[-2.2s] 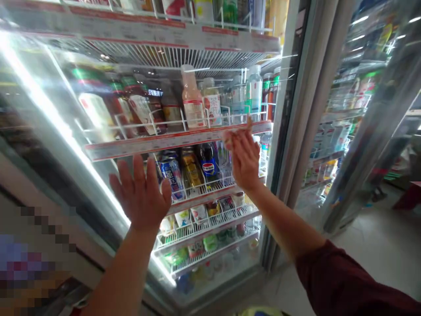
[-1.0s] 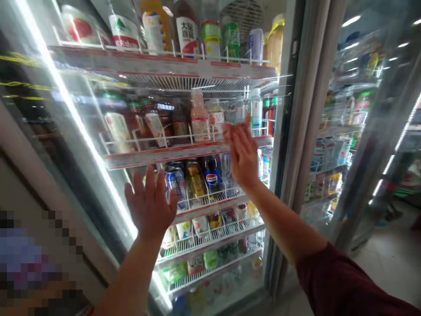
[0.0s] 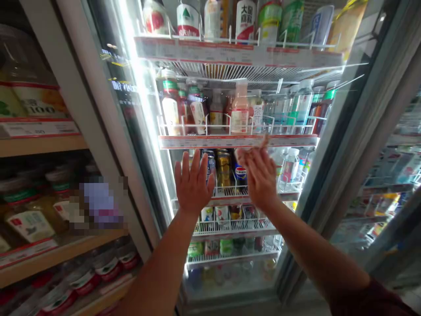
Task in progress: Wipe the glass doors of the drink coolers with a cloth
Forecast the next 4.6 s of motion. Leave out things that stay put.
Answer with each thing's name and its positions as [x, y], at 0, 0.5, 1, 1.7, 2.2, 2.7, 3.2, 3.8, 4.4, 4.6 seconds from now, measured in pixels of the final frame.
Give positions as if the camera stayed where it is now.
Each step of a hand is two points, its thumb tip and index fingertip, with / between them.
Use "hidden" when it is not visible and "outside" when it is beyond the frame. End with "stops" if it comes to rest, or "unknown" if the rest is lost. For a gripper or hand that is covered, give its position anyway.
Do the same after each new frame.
crumpled beige cloth: [253, 153] [246, 162] [265, 154] [267, 157] [245, 157] [238, 170] [237, 132] [194, 120] [210, 130] [240, 178]
left hand: [212, 174]/[207, 155] [212, 175]/[207, 155] [211, 174]/[205, 154] [210, 174]/[205, 153] [214, 176]/[206, 154] [234, 180]/[236, 160] [241, 151]/[238, 122] [207, 143]/[192, 113] [217, 149]/[210, 120] [244, 194]/[249, 177]
right hand: [254, 167]/[255, 151] [251, 174]/[250, 159] [266, 170]/[269, 155] [265, 175]/[270, 159] [234, 179]/[244, 157] [269, 180]/[267, 163] [269, 184]/[272, 168] stops

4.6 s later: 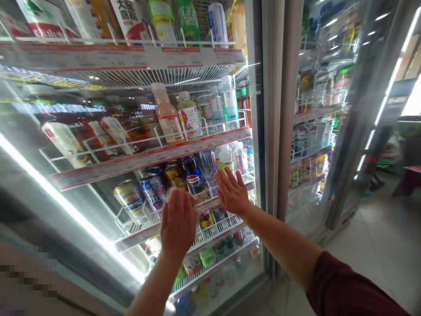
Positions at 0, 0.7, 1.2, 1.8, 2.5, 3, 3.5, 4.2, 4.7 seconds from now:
crumpled beige cloth: [180, 195] [200, 228] [168, 237] [135, 260] [135, 254] [176, 233] [173, 208] [198, 219] [198, 218]
left hand: [192, 210]/[187, 192] [199, 231]/[204, 216] [173, 240]/[164, 225] [145, 258]/[128, 246] [153, 254]/[131, 245] [179, 236]/[173, 220] [186, 217]/[177, 201] [201, 222]/[204, 207] [199, 224]/[200, 208]

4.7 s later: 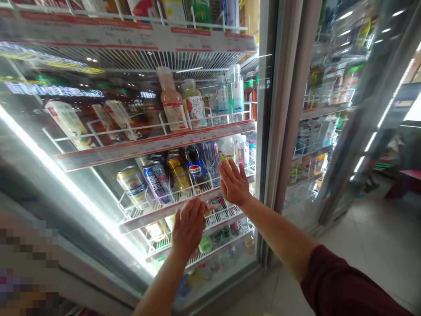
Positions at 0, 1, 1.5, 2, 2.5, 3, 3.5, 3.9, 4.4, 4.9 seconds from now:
crumpled beige cloth: [199, 206] [142, 188] [187, 185] [166, 190] [195, 168] [232, 174] [245, 161] [219, 142] [217, 142] [200, 155]
left hand: [199, 212]/[202, 197] [160, 202]/[143, 184] [194, 198]/[177, 185] [133, 213]/[113, 199] [132, 215]/[112, 202] [136, 216]/[111, 202] [135, 216]/[112, 202] [133, 216]/[113, 203] [137, 216]/[121, 199] [137, 216]/[128, 196]
right hand: [221, 180]/[219, 167] [222, 180]/[219, 167] [200, 215]/[192, 194] [172, 208]/[168, 200] [199, 189]/[198, 174] [228, 195]/[230, 182] [234, 181]/[242, 169] [216, 161]/[220, 144] [213, 166]/[204, 146] [197, 181]/[187, 165]

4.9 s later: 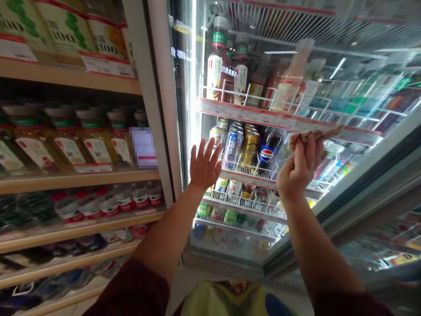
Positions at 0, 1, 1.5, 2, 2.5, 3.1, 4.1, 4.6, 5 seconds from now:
crumpled beige cloth: [308, 140] [286, 128] [267, 125] [272, 117] [273, 107] [361, 83] [343, 116] [312, 137] [356, 107]
right hand: [285, 161]/[288, 143] [272, 149]/[271, 131] [263, 146]/[256, 128] [269, 138]/[262, 119] [274, 127]/[262, 107] [319, 119]/[324, 89] [311, 142]/[319, 117] [294, 158]/[299, 139] [319, 135]/[330, 107]

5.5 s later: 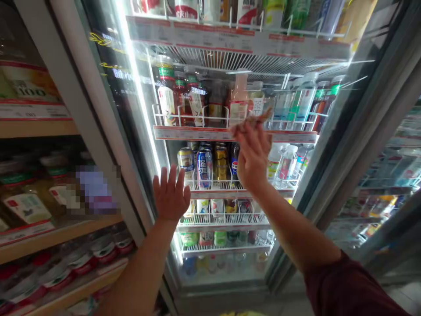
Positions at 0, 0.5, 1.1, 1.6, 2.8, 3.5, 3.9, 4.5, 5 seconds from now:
crumpled beige cloth: [251, 126] [210, 130] [292, 109] [304, 119] [295, 95] [263, 138] [259, 140] [277, 132] [245, 145]
left hand: [189, 187]/[183, 170] [189, 186]/[184, 169] [202, 153]/[202, 132] [209, 146]/[209, 120] [211, 145]/[207, 120] [213, 147]/[206, 121] [210, 148]/[207, 121] stops
right hand: [246, 148]/[235, 130] [219, 147]/[203, 131] [279, 136]/[274, 113] [281, 145]/[288, 122] [270, 125]/[267, 101] [264, 155]/[252, 138] [259, 157]/[244, 146] [263, 156]/[259, 138] [254, 162]/[253, 145]

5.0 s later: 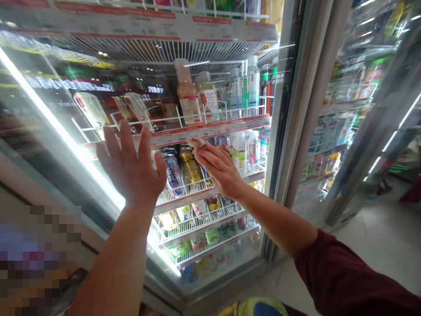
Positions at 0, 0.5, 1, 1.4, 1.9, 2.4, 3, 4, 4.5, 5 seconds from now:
crumpled beige cloth: [197, 146] [195, 145] [224, 120] [187, 80] [233, 53] [233, 114] [170, 165] [189, 158] [234, 156] [231, 156]
left hand: [161, 157]/[145, 128] [161, 157]/[146, 129] [161, 157]/[147, 130] [162, 156]/[145, 128] [149, 180]/[128, 154] [151, 187]/[130, 165] [150, 187]/[131, 167] [152, 190]/[135, 169] [161, 216]/[147, 202] [171, 225]/[157, 216]
right hand: [214, 160]/[203, 144] [207, 165]/[192, 151] [222, 147]/[215, 126] [199, 117]/[182, 100] [213, 97]/[203, 72] [219, 146]/[212, 124] [189, 181]/[171, 170] [193, 184]/[181, 169] [226, 179]/[225, 166] [222, 183]/[220, 169]

